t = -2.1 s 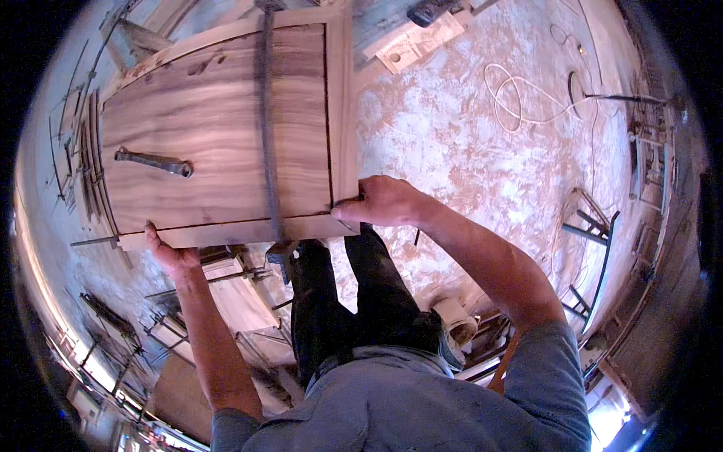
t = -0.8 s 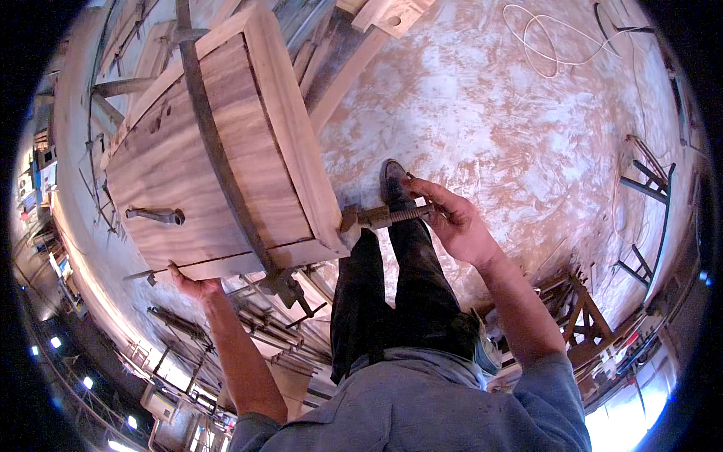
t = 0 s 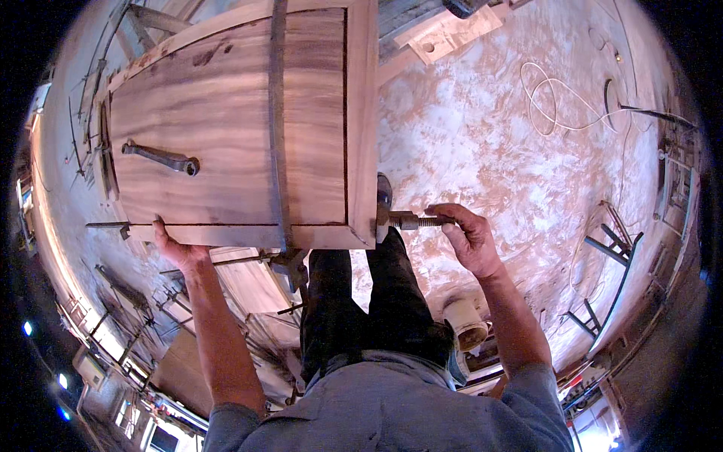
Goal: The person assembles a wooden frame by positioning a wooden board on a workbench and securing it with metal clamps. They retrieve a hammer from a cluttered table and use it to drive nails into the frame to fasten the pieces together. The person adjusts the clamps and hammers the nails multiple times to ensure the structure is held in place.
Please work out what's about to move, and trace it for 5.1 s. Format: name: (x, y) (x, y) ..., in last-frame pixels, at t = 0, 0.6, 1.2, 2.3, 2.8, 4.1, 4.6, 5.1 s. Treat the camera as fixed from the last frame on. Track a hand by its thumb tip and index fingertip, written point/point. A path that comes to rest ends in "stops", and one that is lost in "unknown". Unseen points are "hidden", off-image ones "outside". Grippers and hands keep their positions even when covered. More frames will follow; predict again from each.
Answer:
left hand: (156, 224)/(162, 203) (161, 221)/(169, 200) (162, 220)/(171, 201) (167, 217)/(180, 195) (173, 216)/(185, 196) (121, 66)/(113, 55) (82, 127)/(91, 121) (168, 343)/(168, 323)
right hand: (441, 227)/(437, 210) (454, 222)/(448, 203) (449, 223)/(450, 217) (454, 218)/(440, 191) (441, 224)/(432, 208) (473, 314)/(477, 302) (343, 68)/(346, 57) (62, 169)/(71, 181)

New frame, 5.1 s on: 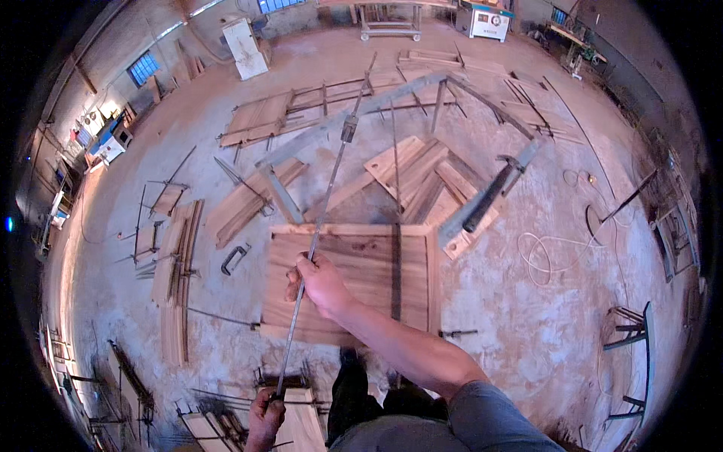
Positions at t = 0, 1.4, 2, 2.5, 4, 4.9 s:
long steel bar clamp with sliding jaw: (317, 229) (546, 379) (543, 407) (547, 403) (585, 449) outside
left hand: (277, 403)/(278, 392) (508, 389)/(497, 391) (517, 405)/(508, 406) (527, 405)/(519, 402) outside outside
right hand: (298, 255)/(292, 264) outside outside unknown

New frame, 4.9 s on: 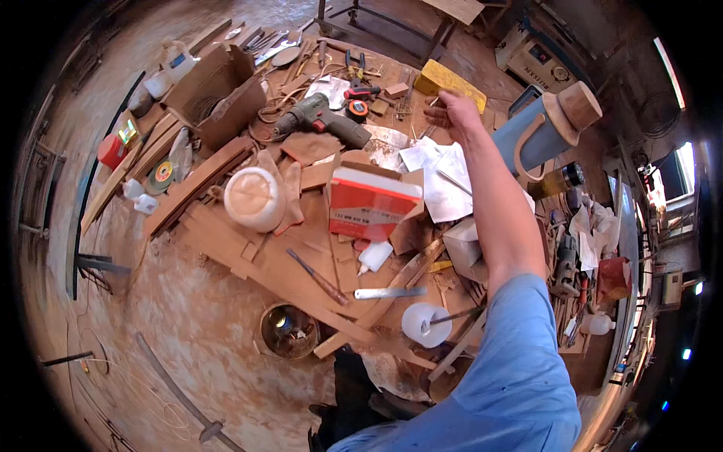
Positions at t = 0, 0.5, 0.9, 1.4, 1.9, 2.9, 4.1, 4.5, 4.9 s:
long steel bar clamp with sliding jaw: (210, 431) (235, 442) outside outside outside outside outside outside outside
small metal bolt: (434, 102) (290, 362) outside outside outside hidden hidden hidden hidden
right hand: (439, 92)/(434, 91) (208, 387)/(203, 379) outside outside outside unknown

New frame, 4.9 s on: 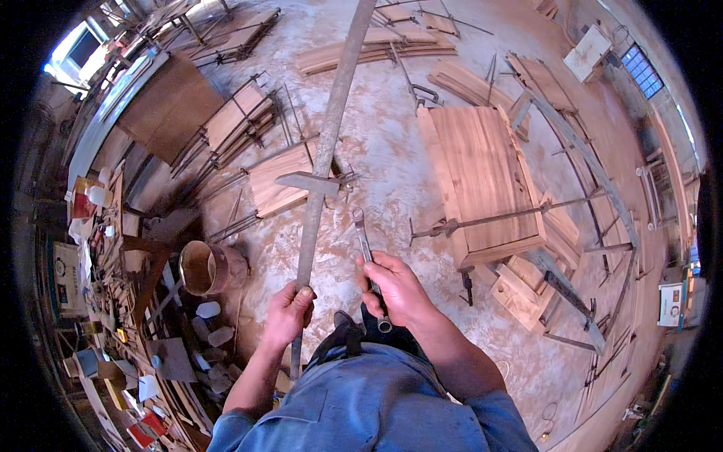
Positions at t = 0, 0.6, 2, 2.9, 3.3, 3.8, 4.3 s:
long steel bar clamp with sliding jaw: (314, 209) (293, 233) (277, 217) (299, 225) (301, 208) (260, 176) (253, 171)
metal ring wrench: (371, 266) (322, 268) (296, 256) (488, 186) stops
small metal bolt: hidden hidden hidden hidden (318, 189) (268, 157) (224, 217)
left hand: (309, 288)/(312, 298) (290, 313)/(295, 325) (275, 294)/(279, 309) (287, 291)/(293, 307) (289, 271)/(293, 287) (240, 236)/(243, 251) (249, 179)/(252, 193)
right hand: (367, 263)/(357, 265) (322, 282)/(315, 279) (298, 263)/(298, 278) (416, 186)/(415, 183) (320, 195)/(315, 195) (268, 163)/(264, 163) (310, 72)/(311, 78)

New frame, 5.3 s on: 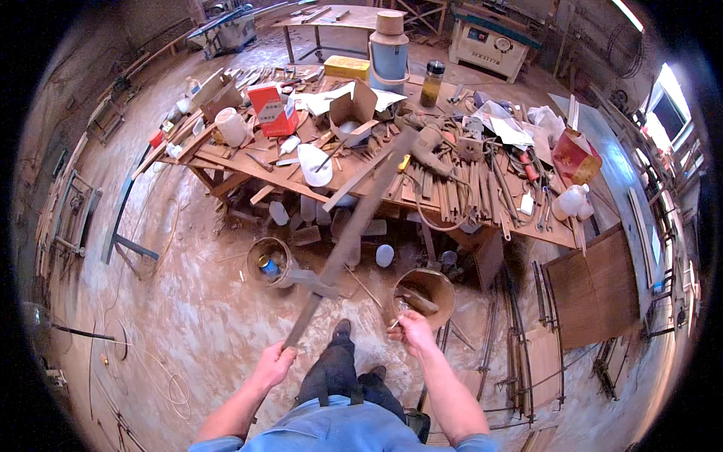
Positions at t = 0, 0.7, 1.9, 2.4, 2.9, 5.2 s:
long steel bar clamp with sliding jaw: (320, 292) (274, 261) (446, 430) outside hidden (631, 428)
left hand: (292, 351)/(291, 358) (255, 305)/(255, 315) (514, 403)/(500, 406) unknown
right hand: (400, 315)/(398, 316) (346, 152)/(344, 156) outside outside outside unknown

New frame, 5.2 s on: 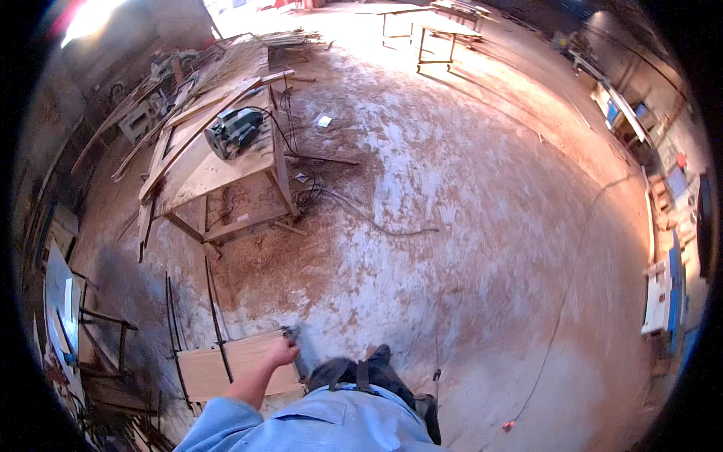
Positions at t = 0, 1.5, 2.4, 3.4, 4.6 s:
long steel bar clamp with sliding jaw: (437, 390) (439, 76) (371, 28) (338, 14) (287, 26)
left hand: (299, 347)/(295, 349) (367, 92)/(368, 96) (346, 49)/(347, 51) (336, 31)/(338, 32) (329, 25)/(331, 26)
right hand: (436, 427)/(438, 431) (451, 81)/(456, 85) (382, 30)/(384, 31) (343, 15)/(344, 14) (294, 25)/(294, 26)

